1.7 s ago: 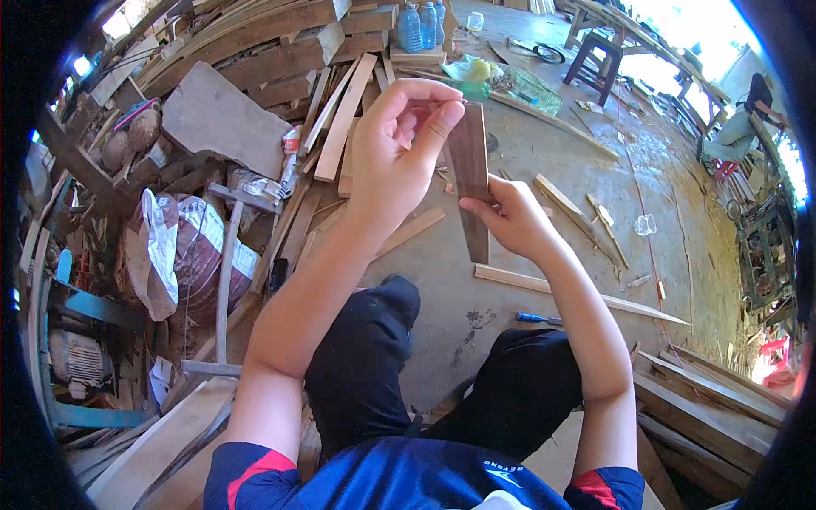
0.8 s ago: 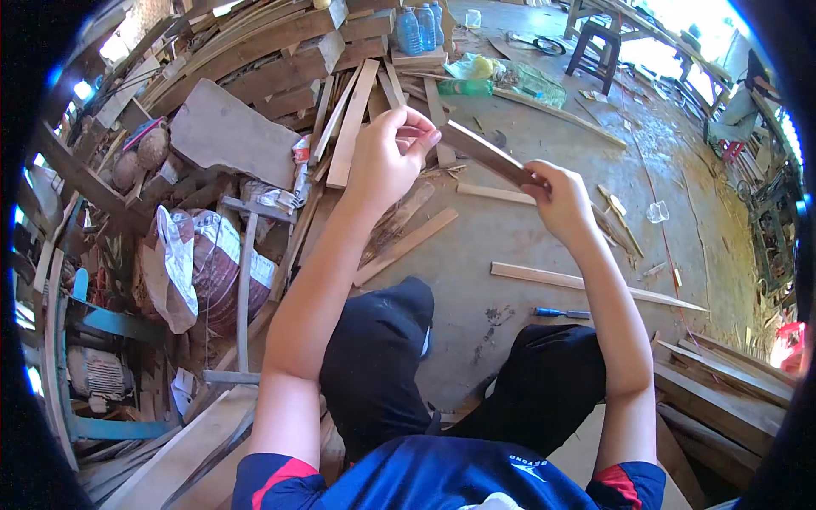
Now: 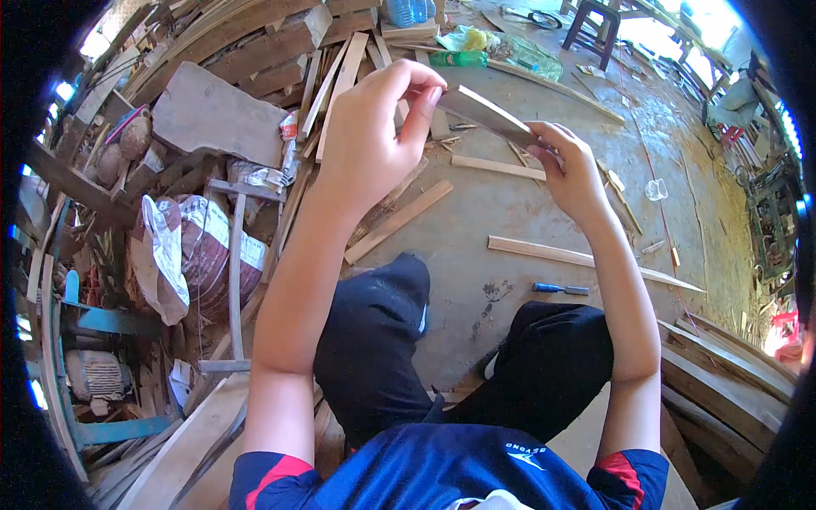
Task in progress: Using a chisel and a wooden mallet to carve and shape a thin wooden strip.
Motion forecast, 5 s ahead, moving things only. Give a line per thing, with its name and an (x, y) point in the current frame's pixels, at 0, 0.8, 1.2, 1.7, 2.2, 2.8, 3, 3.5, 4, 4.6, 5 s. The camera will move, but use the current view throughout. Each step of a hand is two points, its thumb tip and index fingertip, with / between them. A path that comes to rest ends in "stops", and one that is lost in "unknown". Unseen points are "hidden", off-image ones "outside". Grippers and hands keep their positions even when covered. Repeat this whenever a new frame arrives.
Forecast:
short dark wooden slat: (505, 125) (521, 130) (510, 130) (538, 151) (551, 128) (676, 207) (769, 199) hidden hidden hidden hidden
left hand: (437, 93)/(436, 87) (437, 106)/(435, 98) (413, 86)/(408, 80) (489, 249)/(482, 231) (502, 168)/(505, 148) (493, 194)/(477, 140) (502, 196)/(487, 153) (497, 200)/(489, 164) (494, 208)/(484, 175) (491, 242)/(485, 215) unknown
right hand: (538, 149)/(526, 127) (557, 146)/(539, 125) (535, 160)/(525, 136) (558, 121)/(551, 108) (490, 160)/(479, 166) (677, 198)/(674, 201) (758, 211)/(761, 229) unknown

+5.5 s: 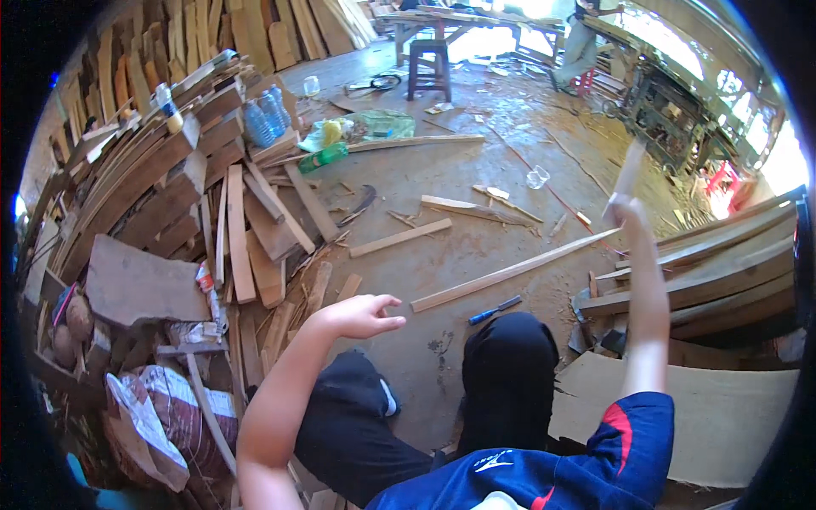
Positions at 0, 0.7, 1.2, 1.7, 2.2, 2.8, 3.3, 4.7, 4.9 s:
short dark wooden slat: (627, 176) (694, 97) hidden hidden hidden hidden hidden hidden hidden
flat light-brown wooden slat: hidden (356, 290) (356, 290) (356, 290) (356, 290) (356, 290) (356, 290) (356, 290) (330, 298)
left hand: (404, 323)/(396, 305) (421, 337)/(416, 319) (430, 328)/(429, 308) (419, 322)/(416, 302) (421, 321)/(417, 302) (439, 361)/(446, 343) (430, 353)/(429, 323) (315, 369)/(305, 363) (319, 372)/(307, 369)
right hand: (613, 199)/(611, 206) (682, 85)/(694, 102) (489, 332)/(481, 311) (439, 372)/(427, 347) (414, 390)/(411, 370) (396, 382)/(392, 360) (383, 375)/(385, 351) (505, 285)/(505, 273) (501, 284)/(499, 281)

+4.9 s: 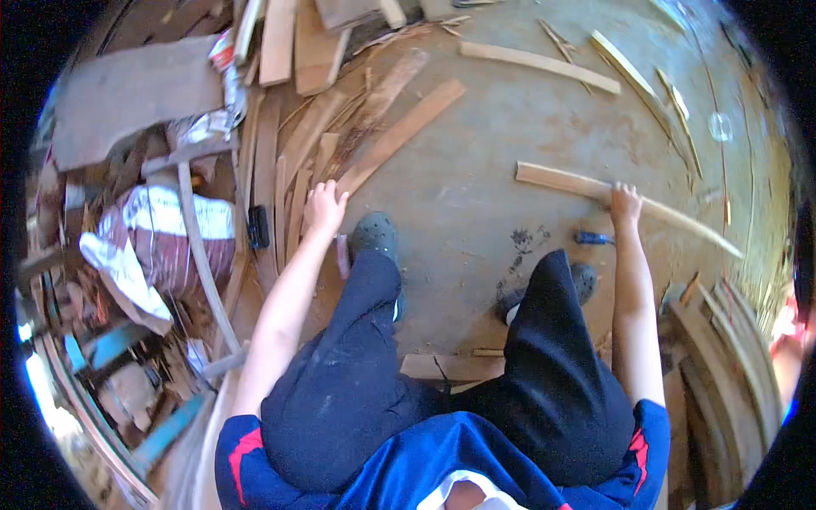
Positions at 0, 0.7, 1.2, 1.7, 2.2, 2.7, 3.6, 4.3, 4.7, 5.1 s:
long pointed wooden strip: (631, 201) (542, 190) (543, 190) (536, 190) (544, 193) (554, 194) (583, 197) stops
flat light-brown wooden slat: (396, 135) (413, 132) (446, 185) (435, 177) (446, 191) (452, 207) (467, 202) stops
blue-handled chisel: (599, 238) (599, 238) (599, 238) (599, 238) (599, 238) (599, 238) (599, 238) (599, 238) (609, 242) (624, 207)
left hand: (346, 195)/(333, 187) (377, 197)/(364, 179) (380, 198)/(380, 178) (373, 184)/(365, 157) (383, 204)/(375, 173) (366, 211)/(365, 209) (370, 204)/(361, 209) (354, 206)/(356, 205) (340, 201)/(343, 201) (342, 195)/(345, 194)
right hand: (615, 195)/(616, 190) (499, 200)/(493, 176) (535, 201)/(532, 174) (528, 198)/(528, 171) (539, 203)/(533, 179) (523, 206)/(515, 186) (517, 206)/(518, 181) (553, 216)/(553, 197) (590, 246)/(593, 231) (603, 204)/(608, 194)

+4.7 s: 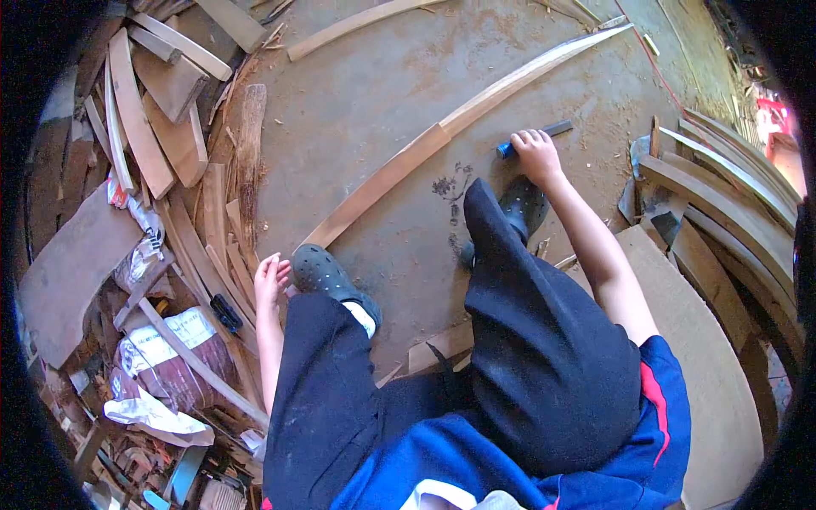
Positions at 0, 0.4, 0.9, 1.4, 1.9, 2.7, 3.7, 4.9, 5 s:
blue-handled chisel: (534, 139) (513, 99) (479, 107) (468, 113) (452, 115) (443, 121) (483, 123) (476, 125) (473, 122)
left hand: (274, 256)/(279, 253) (271, 251)/(275, 247) (279, 247)/(282, 244) (284, 247)/(288, 243) (289, 242)/(293, 239) (311, 238)/(307, 236) (349, 228)/(335, 208) (348, 220)/(339, 216) (350, 221)/(339, 212)
right hand: (520, 153)/(514, 137) (495, 108)/(493, 96) (464, 115)/(469, 104) (455, 118)/(461, 112) (425, 113)/(442, 120) (415, 99)/(434, 119) (460, 104)/(462, 127) (456, 107)/(459, 123) (462, 103)/(466, 115)

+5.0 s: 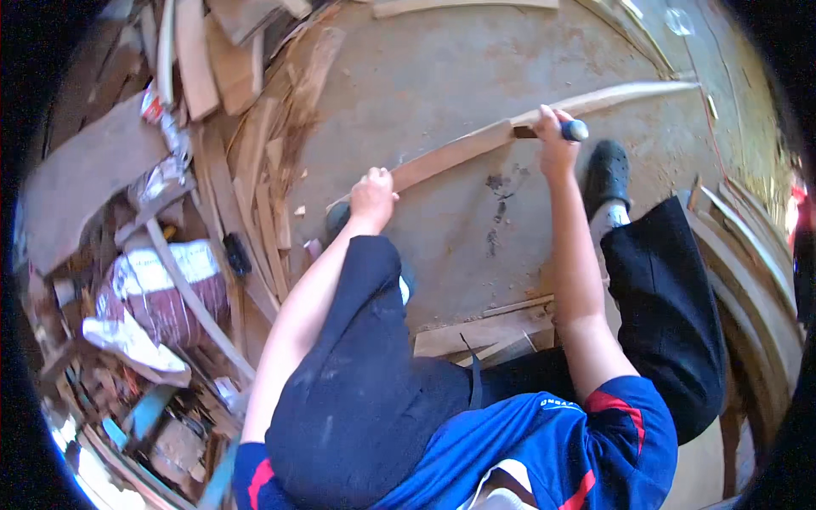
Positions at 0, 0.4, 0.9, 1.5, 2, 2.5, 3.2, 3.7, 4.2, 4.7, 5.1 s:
blue-handled chisel: (552, 130) (558, 138) (558, 130) (553, 123) (558, 123) (554, 123) (506, 115) (496, 114) (488, 116) (502, 122) (497, 117)
club-shaped wooden mallet: (306, 89) (306, 89) (306, 89) (306, 89) (306, 89) (306, 89) (435, 121) (385, 74) (364, 92) (351, 92) (316, 88)
left hand: (393, 191)/(384, 179) (403, 194)/(391, 172) (397, 195)/(391, 175) (318, 230)/(316, 235) (302, 236)/(294, 243) (319, 153)/(300, 144) (380, 215)/(357, 197) (368, 205)/(348, 199) (358, 238)/(334, 206) (352, 236)/(322, 206) (336, 232)/(313, 196)
right hand: (542, 108)/(541, 121) (549, 115)/(550, 130) (553, 108)/(557, 128) (543, 103)/(542, 113) (550, 102)/(554, 116) (541, 101)/(547, 119) (489, 107)/(492, 103) (485, 103)/(492, 102) (477, 111)/(479, 106) (490, 111)/(496, 114) (485, 108)/(493, 109)

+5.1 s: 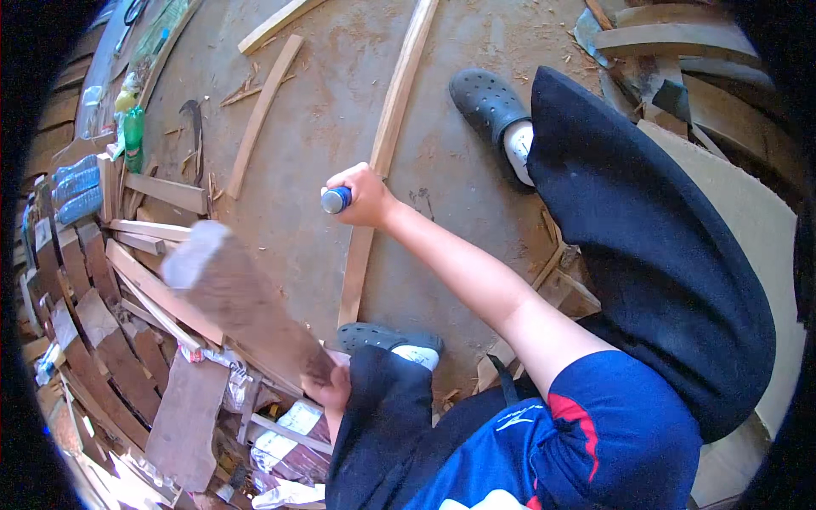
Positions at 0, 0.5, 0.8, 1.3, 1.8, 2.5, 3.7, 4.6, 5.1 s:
long pointed wooden strip: (383, 156) (383, 156) (383, 156) (383, 156) (383, 156) (383, 156) (400, 144) (399, 163) (405, 167)
flat light-brown wooden slat: (356, 264) (356, 264) (356, 264) (356, 264) (356, 264) (356, 264) (358, 249) (373, 276) (381, 272)
blue-handled chisel: (345, 198) (349, 196) (351, 195) (341, 189) (337, 192) (369, 183) (406, 138) (402, 179) (417, 177)
club-shaped wooden mallet: (242, 306) (342, 244) (323, 343) (267, 291) (215, 339) (291, 280) (306, 274) stops
left hand: (332, 366)/(308, 351) (360, 343)/(339, 338) (362, 350)/(343, 343) (349, 361)/(320, 354) (338, 369)/(327, 361) (346, 355)/(322, 347) (368, 282)/(347, 269) (376, 325)/(352, 309) (382, 332)/(356, 321)
right hand: (331, 204)/(335, 198) (335, 203)/(336, 198) (334, 203)/(338, 196) (327, 198)/(327, 194) (325, 203)/(325, 199) (338, 183)/(358, 191) (384, 148)/(411, 144) (408, 204)/(375, 180) (413, 195)/(383, 177)

